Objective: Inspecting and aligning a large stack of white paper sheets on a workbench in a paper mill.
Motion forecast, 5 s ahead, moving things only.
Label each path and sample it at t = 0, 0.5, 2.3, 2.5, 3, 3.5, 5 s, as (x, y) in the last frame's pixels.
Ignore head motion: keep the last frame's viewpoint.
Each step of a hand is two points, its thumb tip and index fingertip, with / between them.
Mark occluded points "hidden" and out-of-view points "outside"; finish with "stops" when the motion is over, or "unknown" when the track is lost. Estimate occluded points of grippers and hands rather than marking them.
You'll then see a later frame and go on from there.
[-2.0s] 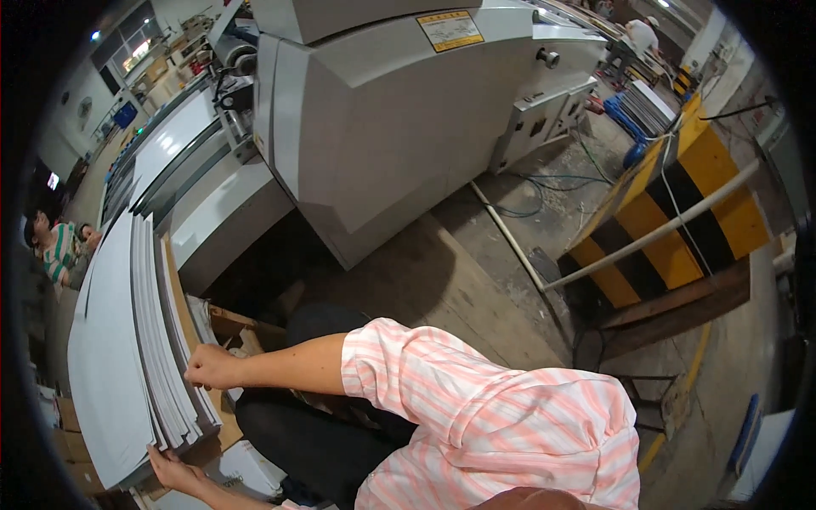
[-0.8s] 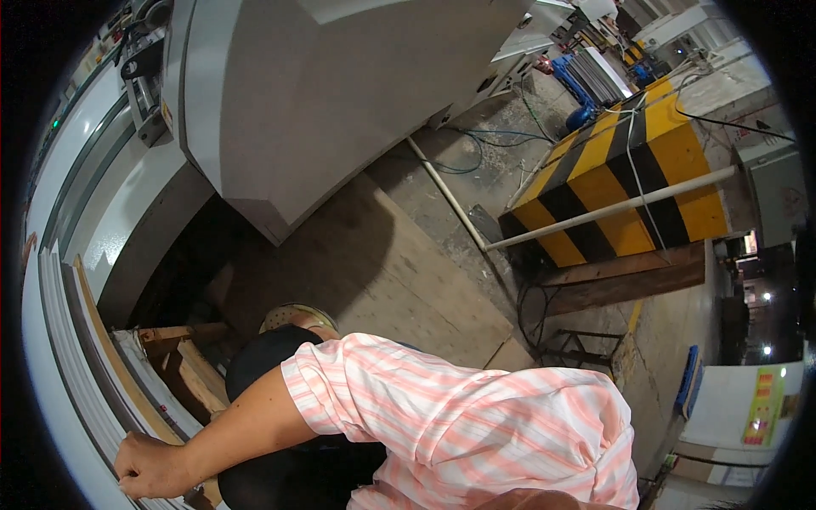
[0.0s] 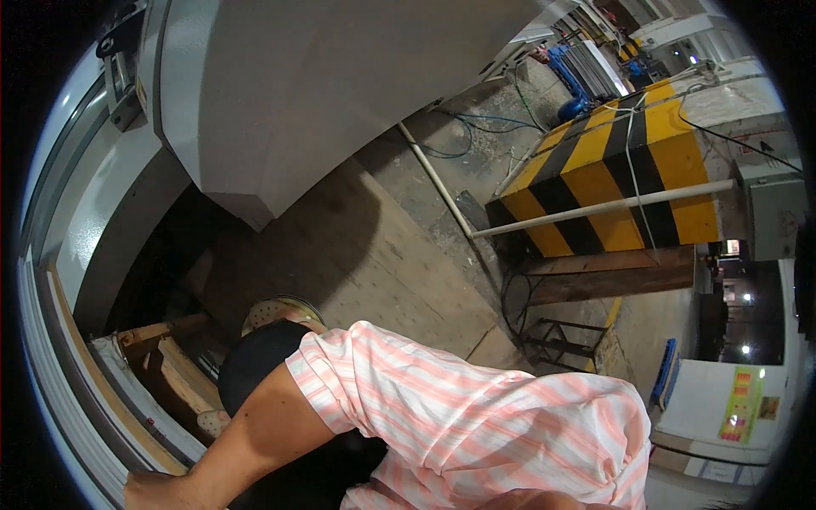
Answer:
right hand: outside (142, 504)/(152, 498) outside unknown

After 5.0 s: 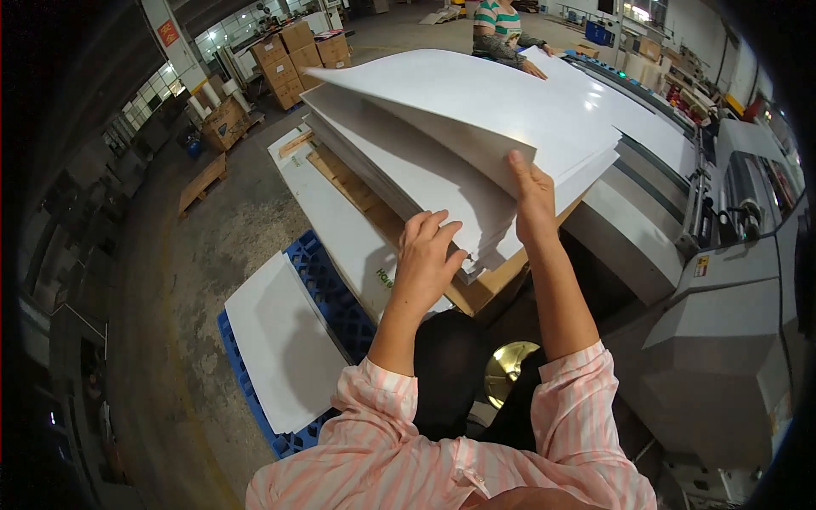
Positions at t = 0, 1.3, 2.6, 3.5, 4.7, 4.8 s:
bunch of large white paper sheets: (469, 108) (451, 121) (443, 121) (436, 101) (441, 118) (444, 117)
left hand: (460, 251)/(457, 225) (436, 214)/(424, 201) (438, 209)/(448, 207) (443, 212)/(454, 224) (432, 215)/(413, 199) (433, 213)/(419, 198)
right hand: (513, 154)/(493, 165) (461, 210)/(469, 207) (458, 205)/(467, 205) (492, 164)/(483, 171) (468, 202)/(459, 189) (471, 204)/(458, 188)

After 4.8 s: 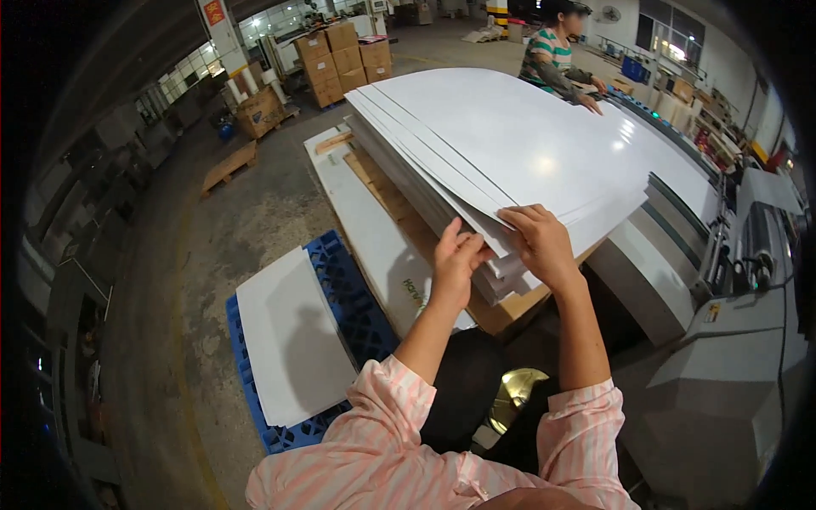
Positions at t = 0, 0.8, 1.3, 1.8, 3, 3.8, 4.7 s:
bunch of large white paper sheets: (500, 143) (502, 145) (510, 139) (499, 147) (506, 130) (517, 135) (510, 144)
left hand: (476, 234)/(462, 217) (480, 225)/(454, 217) (479, 235)/(467, 219) (480, 227)/(478, 220) (495, 247)/(497, 253) (496, 251)/(494, 234) (479, 224)/(475, 221)
right hand: (514, 230)/(504, 213) (515, 243)/(513, 222) (528, 206)/(523, 199) (524, 236)/(502, 216) (513, 217)/(512, 205) (520, 213)/(517, 200) (515, 236)/(507, 218)

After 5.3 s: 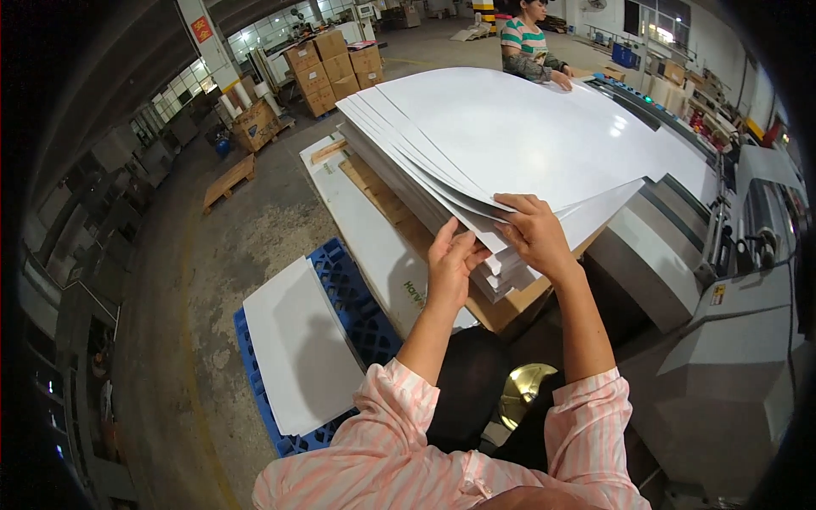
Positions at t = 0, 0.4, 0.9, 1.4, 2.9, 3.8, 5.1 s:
right hand: (504, 225)/(498, 215) (522, 228)/(500, 216) (507, 220)/(504, 207) (510, 223)/(501, 202) (504, 208)/(497, 197) (497, 218)/(498, 205) (505, 224)/(500, 209)

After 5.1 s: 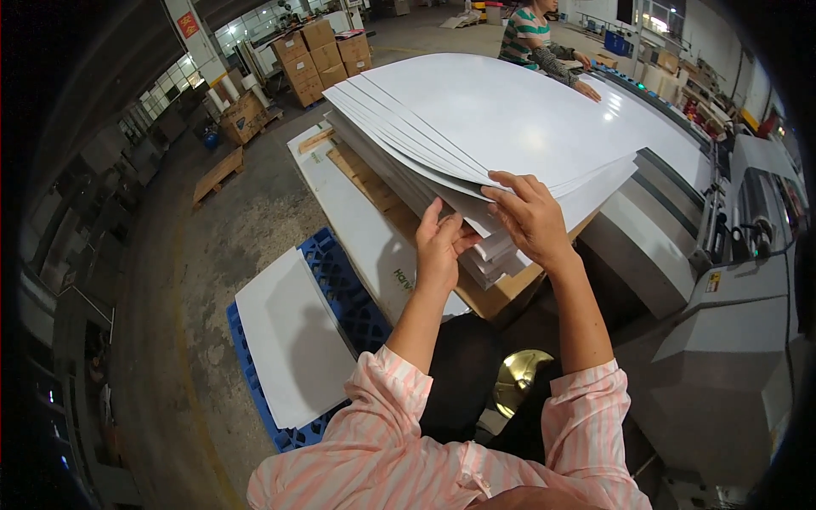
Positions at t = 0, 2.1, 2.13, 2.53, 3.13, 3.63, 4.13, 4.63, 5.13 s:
bunch of large white paper sheets: (479, 125) (473, 121) (473, 122) (482, 124) (487, 106) (488, 125) (496, 119) (493, 125) (498, 108)
left hand: (455, 212)/(445, 197) (469, 225)/(465, 205) (466, 223)/(457, 203) (460, 210)/(449, 197) (473, 220)/(478, 229) (469, 223)/(474, 221) (479, 257)/(478, 233) (451, 211)/(439, 196) (456, 214)/(440, 203)
right hand: (495, 209)/(490, 194) (492, 212)/(483, 198) (495, 212)/(484, 197) (511, 219)/(493, 204) (519, 170)/(511, 174) (490, 221)/(490, 208) (494, 206)/(494, 195) (497, 205)/(493, 187) (518, 161)/(506, 168)

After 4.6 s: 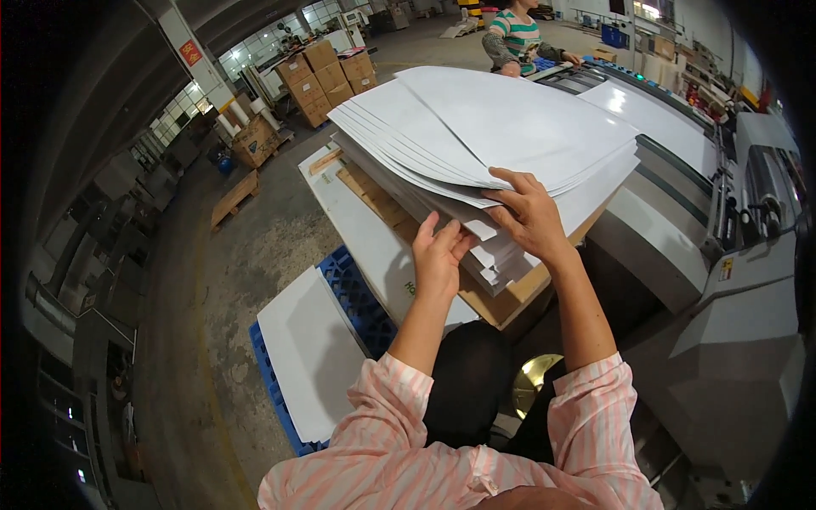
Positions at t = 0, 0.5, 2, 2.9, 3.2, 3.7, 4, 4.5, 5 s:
bunch of large white paper sheets: (485, 134) (488, 117) (474, 132) (475, 132) (475, 131) (472, 135) (470, 132) (472, 118) (475, 133)
left hand: (453, 222)/(442, 209) (458, 224)/(444, 215) (462, 225)/(444, 207) (456, 223)/(470, 223) stops
right hand: (497, 212)/(492, 195) (513, 167)/(503, 175) (493, 217)/(485, 200) (498, 213)/(486, 201) (506, 217)/(482, 207) (483, 222)/(492, 216) (490, 206)/(500, 199) (514, 170)/(501, 180) (499, 218)/(480, 204)

